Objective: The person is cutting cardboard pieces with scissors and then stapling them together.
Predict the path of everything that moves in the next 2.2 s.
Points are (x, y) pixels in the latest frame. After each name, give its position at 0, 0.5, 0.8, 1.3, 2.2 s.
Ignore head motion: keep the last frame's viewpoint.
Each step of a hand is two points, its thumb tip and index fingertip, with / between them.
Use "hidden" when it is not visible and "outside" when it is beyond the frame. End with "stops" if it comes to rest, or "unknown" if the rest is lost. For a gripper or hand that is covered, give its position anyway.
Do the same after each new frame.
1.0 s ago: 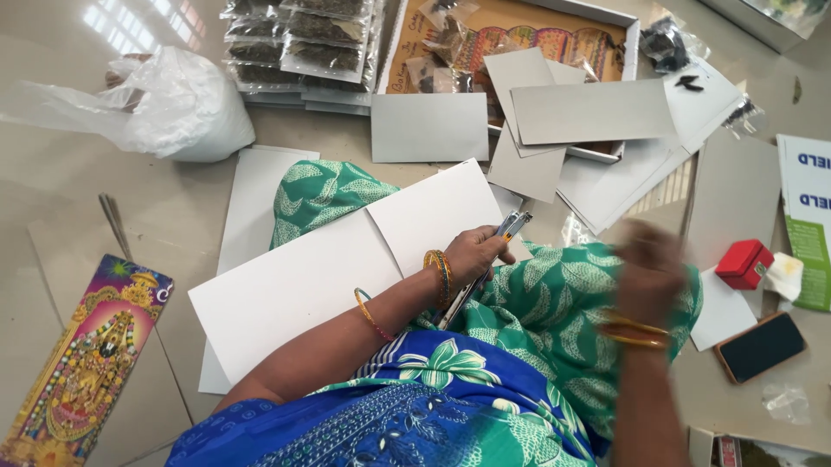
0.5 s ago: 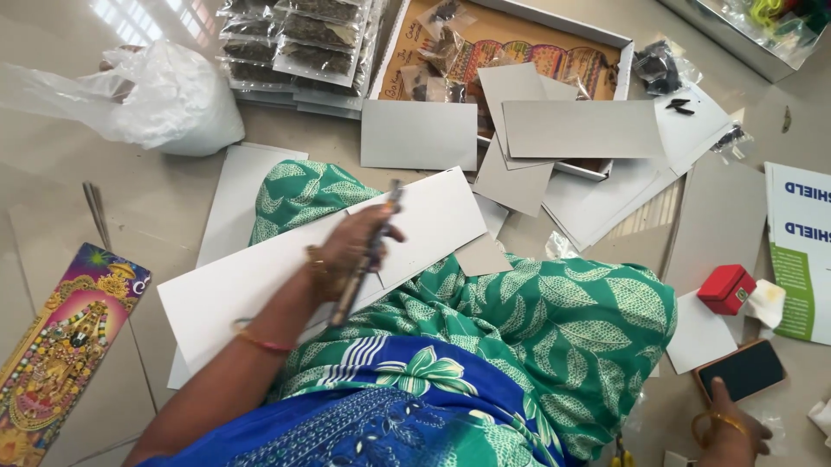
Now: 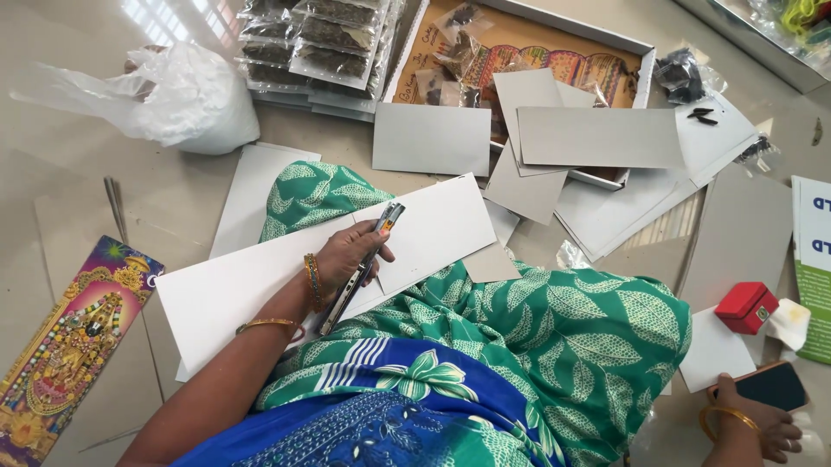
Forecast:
metal stapler: (361, 267) (364, 269) (369, 266) (386, 259) (374, 263)
smartphone in an orange case: (762, 392) (766, 405) (741, 414) (715, 409) (753, 397)
left hand: (383, 232)/(393, 230) (387, 235)/(395, 228) (389, 232)/(398, 225) (406, 228)/(417, 221) (394, 230)/(405, 222)
right hand: (720, 381)/(793, 427) (724, 385)/(739, 412) (732, 364)/(754, 383) (669, 378)/(695, 371) (758, 380)/(732, 380)

